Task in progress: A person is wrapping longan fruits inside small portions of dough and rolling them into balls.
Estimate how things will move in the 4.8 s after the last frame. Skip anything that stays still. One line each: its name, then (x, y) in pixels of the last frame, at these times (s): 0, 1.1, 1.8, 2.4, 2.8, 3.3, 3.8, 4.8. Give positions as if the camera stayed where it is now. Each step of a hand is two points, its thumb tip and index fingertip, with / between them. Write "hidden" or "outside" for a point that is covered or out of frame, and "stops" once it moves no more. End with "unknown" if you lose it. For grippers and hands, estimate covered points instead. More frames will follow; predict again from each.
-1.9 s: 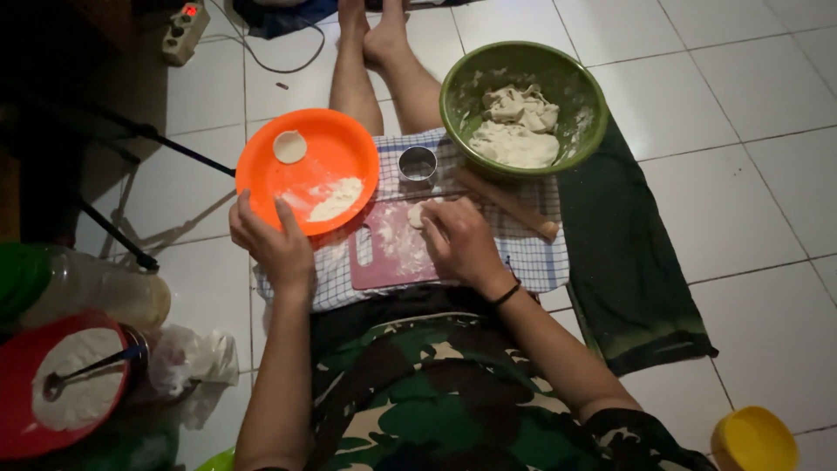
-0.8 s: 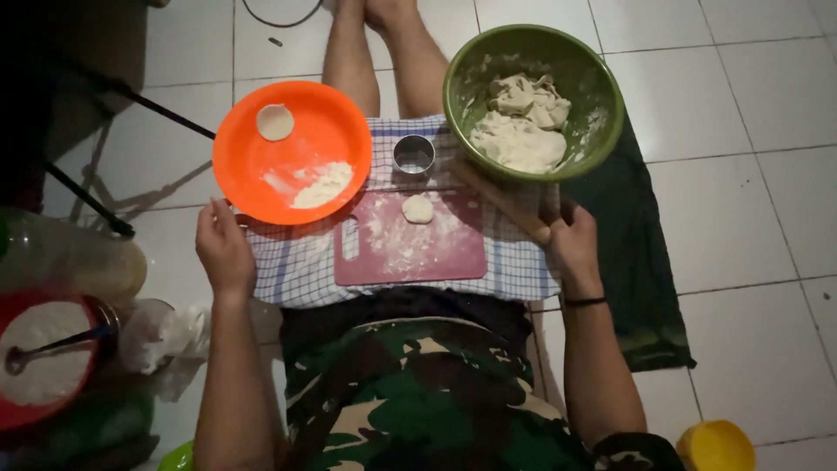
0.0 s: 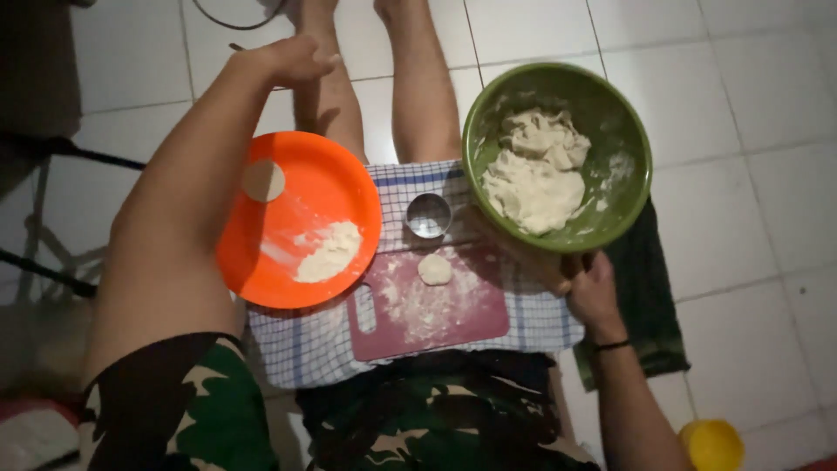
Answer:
small white dough disc: (434, 270) (434, 270) (408, 282) (412, 290) (403, 296) (404, 301) (399, 303) (403, 309)
left hand: (330, 62)/(315, 53) (318, 29)/(323, 62) (392, 305)/(387, 304) (409, 332)/(400, 306) (396, 325)/(392, 319) (401, 334)/(396, 316) (384, 325)/(394, 324) (404, 339)/(402, 325)
right hand: (570, 250)/(564, 253) (577, 276)/(569, 268) (418, 307)/(428, 279) (408, 318)/(411, 303) (401, 324)/(403, 308) (399, 325)/(400, 318) (404, 324)/(396, 300) (403, 328)/(398, 323)

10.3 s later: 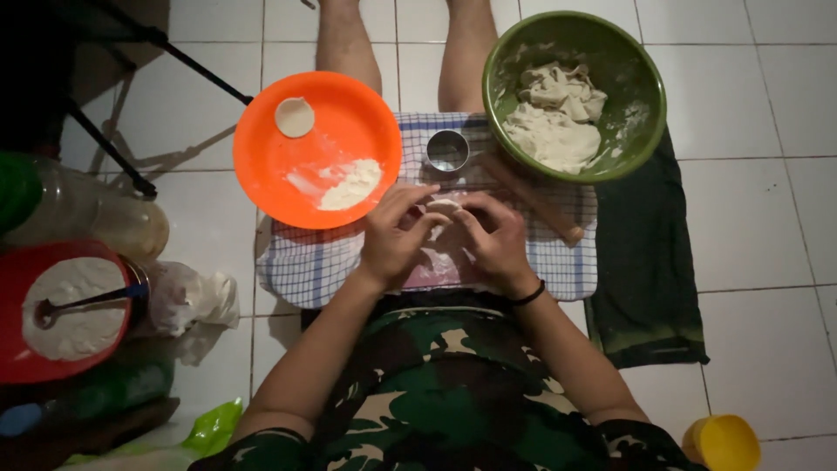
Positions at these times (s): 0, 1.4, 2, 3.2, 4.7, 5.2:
small white dough disc: (443, 207) (462, 195) (462, 193) (460, 186) (359, 150) (354, 183)
left hand: (448, 215)/(439, 188) (457, 209)/(464, 190) (457, 208)/(462, 190) (452, 198)/(458, 183) (446, 227)/(448, 212) (445, 225)/(454, 206)
right hand: (452, 213)/(453, 204) (460, 201)/(456, 196) (461, 199)/(454, 196) (454, 193)/(448, 186) (370, 147)/(362, 138) (356, 172)/(351, 166)

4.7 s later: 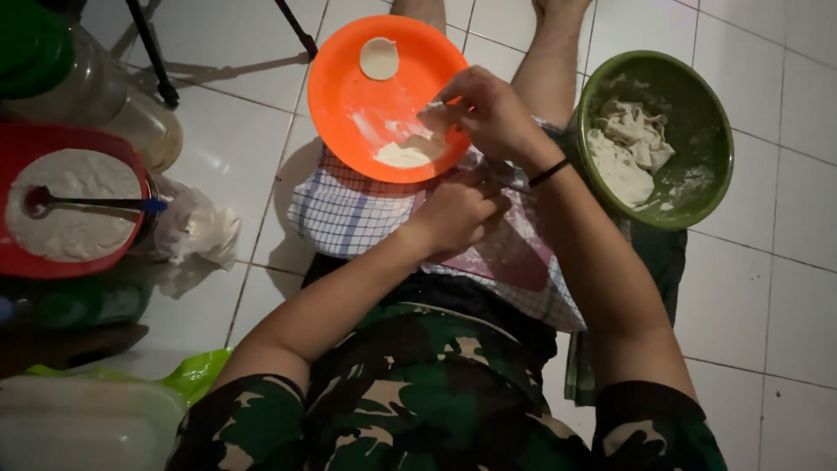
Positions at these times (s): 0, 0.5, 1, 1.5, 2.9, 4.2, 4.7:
small white dough disc: (435, 115) (413, 147) (428, 130) (442, 122) (511, 194) (513, 191) (506, 189)
left hand: (496, 219)/(502, 204) (494, 217)/(508, 201) (505, 217)/(500, 214) (515, 241)/(493, 233) (502, 191)/(502, 181) stops
right hand: (448, 115)/(443, 103) (420, 137)/(416, 129) (442, 129)/(438, 121) (453, 117)/(450, 113) (506, 205)/(518, 188) (525, 189)/(529, 179) (514, 200)/(520, 189)

